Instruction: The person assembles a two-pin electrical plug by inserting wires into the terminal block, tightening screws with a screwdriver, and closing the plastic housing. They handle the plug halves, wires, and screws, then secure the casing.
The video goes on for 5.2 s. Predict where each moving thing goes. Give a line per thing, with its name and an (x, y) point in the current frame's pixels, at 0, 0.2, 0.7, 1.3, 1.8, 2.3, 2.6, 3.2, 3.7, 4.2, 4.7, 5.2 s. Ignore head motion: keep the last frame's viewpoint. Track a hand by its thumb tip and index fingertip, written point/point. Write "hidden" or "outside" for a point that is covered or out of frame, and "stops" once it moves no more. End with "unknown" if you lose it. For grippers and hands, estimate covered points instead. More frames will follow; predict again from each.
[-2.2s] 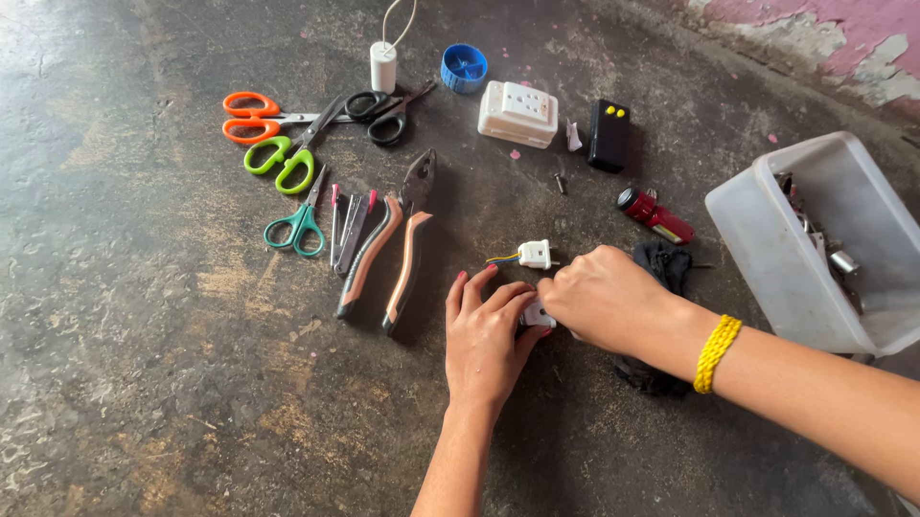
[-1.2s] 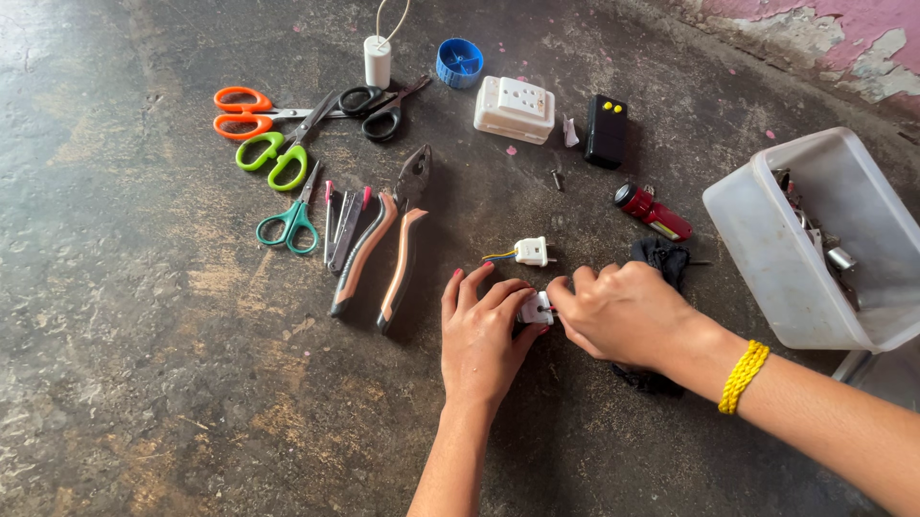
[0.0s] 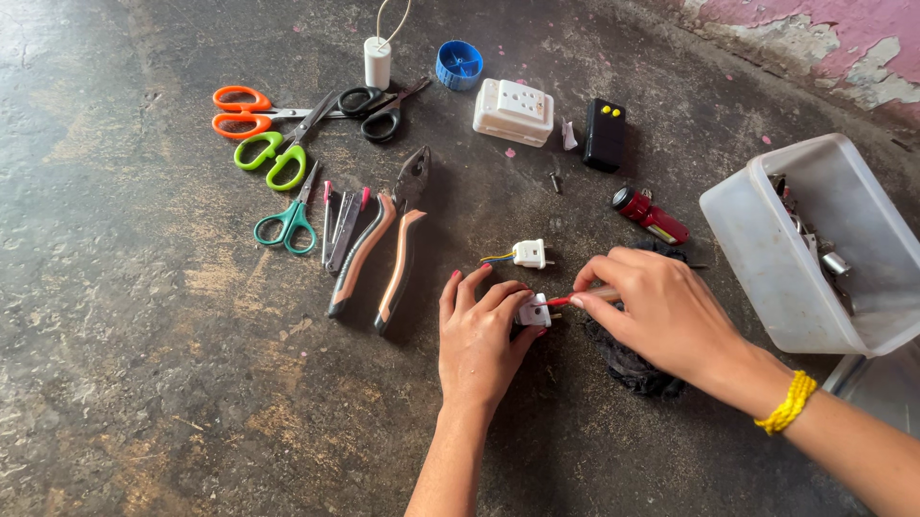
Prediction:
red and amber tester screwdriver: (589, 297) (586, 299) (584, 301) (583, 305) hidden hidden hidden hidden hidden hidden (566, 269) (573, 285)
left hand: (537, 331)/(530, 294) (536, 331)/(530, 294) (537, 331)/(530, 294) (538, 331)/(529, 294) (536, 332)/(527, 296) (532, 331)/(527, 292) (533, 331)/(525, 294) (535, 327)/(528, 278) (571, 298)/(573, 269) (567, 275)/(554, 260) (557, 292)/(546, 268) (519, 327)/(514, 295)
right hand: (580, 302)/(591, 287) (584, 312)/(591, 293) (584, 312)/(592, 298) (584, 312)/(595, 300) (585, 311)/(565, 303) (566, 309)/(551, 288) (580, 299)/(566, 284) (552, 316)/(515, 264) (578, 311)/(562, 245) (581, 272)/(597, 263) (578, 266)/(582, 251) (592, 276)/(579, 253)

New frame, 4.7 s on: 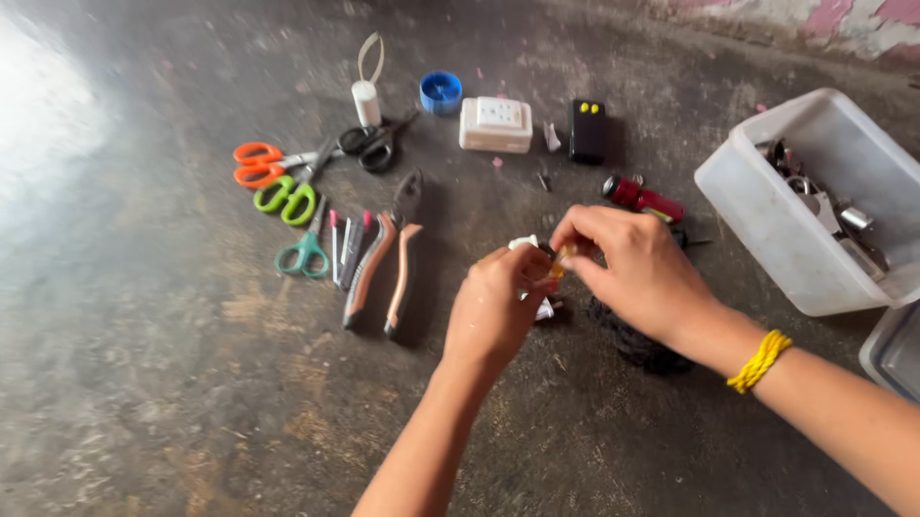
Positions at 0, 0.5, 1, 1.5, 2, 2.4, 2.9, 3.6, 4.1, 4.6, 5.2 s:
red and amber tester screwdriver: (559, 264) (557, 279) (566, 273) (561, 280) (557, 286) (553, 291) (557, 288) (548, 292) (552, 291) (551, 288) (582, 270)
white plug housing half: (543, 307) (532, 308) (526, 305) (527, 303) (536, 324) (536, 324) (536, 324) (536, 324) (536, 324) (536, 324) (527, 315)
left hand: (556, 288)/(543, 266) (530, 328)/(521, 296) (525, 323)/(524, 288) (524, 323)/(523, 288) (553, 295)/(543, 273) (569, 304)/(553, 271) (562, 300)/(550, 268) (561, 297)/(533, 276) (563, 304)/(536, 276) (561, 299)/(544, 277) (533, 345)/(521, 287)
right hand: (567, 259)/(570, 244) (580, 267)/(565, 246) (586, 268)/(575, 245) (580, 297)/(544, 287) (568, 305)/(497, 245) (564, 275)/(560, 267) (574, 274)/(554, 270) (564, 279)/(559, 269) (576, 276)/(545, 271) (568, 280)/(541, 270) (623, 246)/(620, 224)

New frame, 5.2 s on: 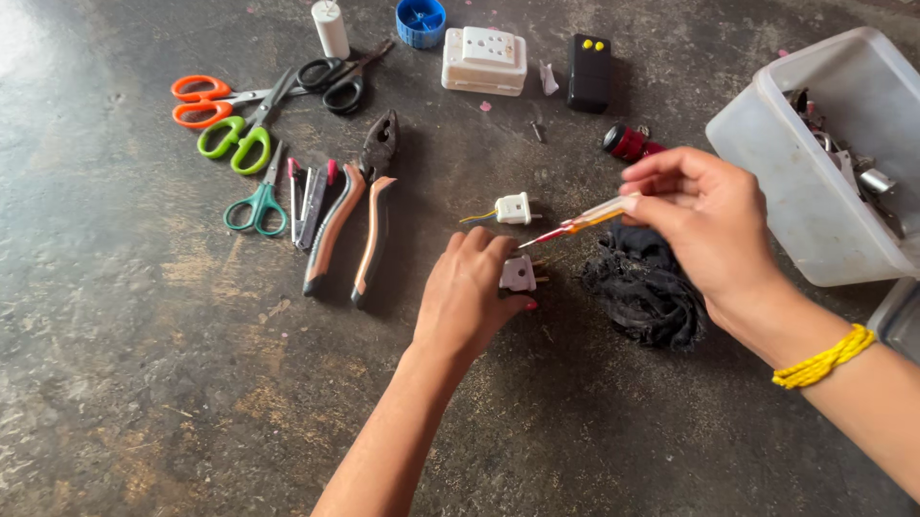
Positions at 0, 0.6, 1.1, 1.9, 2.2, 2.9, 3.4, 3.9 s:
red and amber tester screwdriver: (584, 221) (557, 265) (546, 265) (523, 265) stops
white plug housing half: (517, 274) (506, 286) (527, 295) (534, 266) (559, 273) (541, 296) (524, 334) (525, 325)
white plug housing half: hidden hidden hidden (484, 284) (476, 281) (463, 269) stops
brass plug pin: hidden hidden hidden hidden (585, 268) (573, 282) (565, 291) (545, 291)
left hand: (524, 307)/(513, 244) (520, 298)/(511, 280) (534, 317)/(530, 268) (462, 297)/(479, 282) (471, 297)/(473, 278) (546, 301)/(537, 271) (512, 339)/(523, 315) (498, 311)/(488, 297)
right hand: (627, 199)/(624, 175) (598, 265)/(593, 256) (554, 283)/(529, 275) (572, 286)/(531, 268) (573, 278)/(557, 254) (562, 296)/(546, 284) (569, 295)/(555, 274) (547, 297)/(546, 284)

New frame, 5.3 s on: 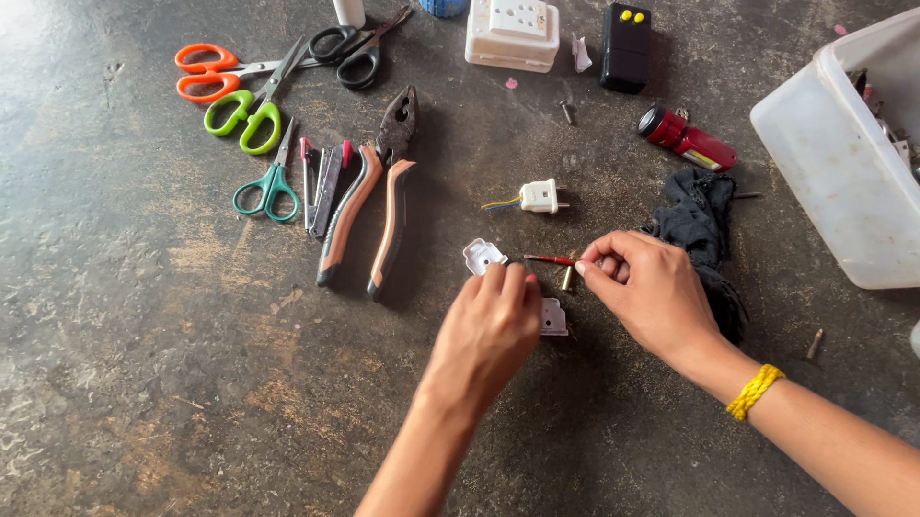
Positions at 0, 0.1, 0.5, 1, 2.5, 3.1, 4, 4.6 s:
red and amber tester screwdriver: (563, 261) (563, 261) (563, 261) (563, 261) (563, 261) (563, 261) (595, 283) (551, 288)
white plug housing half: (551, 317) (551, 317) (551, 317) (565, 286) (555, 280) (539, 262) stops
brass plug pin: (537, 294) (537, 294) (537, 294) hidden (534, 289) (520, 284) (502, 277) (478, 290)
brass plug pin: (568, 279) (567, 279) (560, 285) (577, 266) (574, 269) (552, 285) (514, 302) (514, 302)
left hand: (529, 294)/(514, 296) (507, 303)/(499, 299) (518, 341)/(528, 324) (550, 311)/(553, 305) (528, 300)/(513, 305) (536, 316)/(525, 292) (501, 288)/(501, 269) (497, 290)/(500, 271)
right hand: (584, 265)/(593, 259) (575, 269)/(583, 266) (568, 285)/(568, 274) (590, 266)/(599, 258) (581, 274)/(587, 268) (558, 295)/(552, 292) (601, 293)/(598, 262) (566, 300)/(547, 266)

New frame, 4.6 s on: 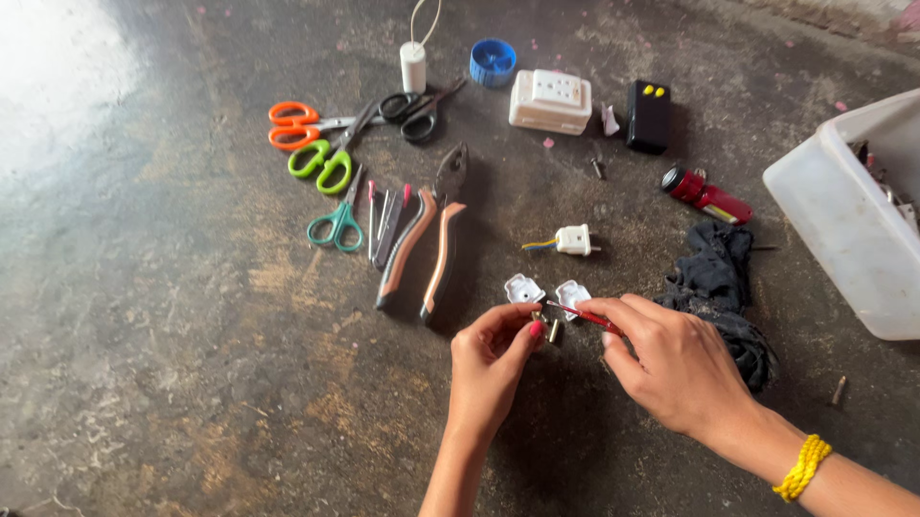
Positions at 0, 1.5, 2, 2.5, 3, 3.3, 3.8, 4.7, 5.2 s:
red and amber tester screwdriver: (598, 320) (575, 328) (579, 331) (575, 330) (652, 300) stops
brass plug pin: (536, 317) (542, 328) stops
left hand: (537, 326)/(539, 307) (540, 337)/(547, 317) (541, 339)/(547, 319) (547, 344)/(550, 325) (542, 334)/(547, 317) (545, 334)/(550, 318) (547, 339)/(548, 323) stops
right hand: (605, 335)/(585, 303) (595, 342)/(588, 326) (591, 341)/(595, 330) (587, 340)/(593, 329) (635, 302)/(636, 291) (553, 324)/(564, 339) (556, 331)/(558, 333) (556, 333)/(563, 331) (551, 327)/(561, 339)

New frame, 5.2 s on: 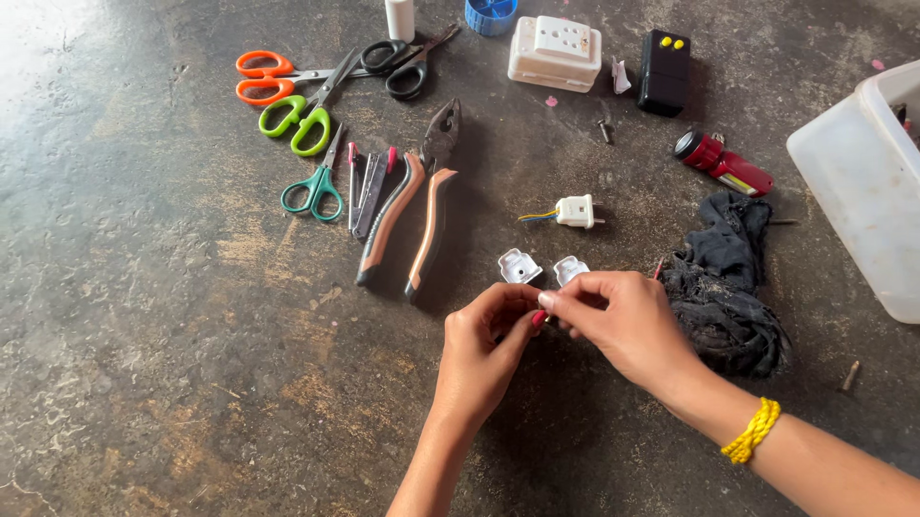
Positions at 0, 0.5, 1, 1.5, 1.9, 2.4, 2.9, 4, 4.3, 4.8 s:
red and amber tester screwdriver: (657, 273) (657, 273) (657, 273) (657, 273) (657, 273) (657, 273) (657, 273) (657, 273) (657, 273) (739, 239)
brass plug pin: (540, 304) (543, 306) (545, 307) (543, 307) (543, 307) (544, 306) (541, 303) (585, 305) (611, 302) (598, 300)
left hand: (540, 313)/(540, 298) (540, 317)/(541, 301) (540, 314)/(540, 298) (540, 315)/(540, 299) (541, 317)/(542, 299) (541, 316)/(541, 300) (538, 314)/(547, 284) (599, 307)/(590, 298) (614, 308)/(613, 306) (597, 306)/(605, 292)
right hand: (546, 300)/(556, 313) (542, 307)/(552, 306) (544, 316)/(556, 302) (562, 314)/(572, 303) (553, 308)/(561, 305) (555, 308)/(558, 305) (574, 301)/(585, 295) (701, 295)/(716, 268) (688, 305)/(681, 288) (761, 232)/(764, 219)

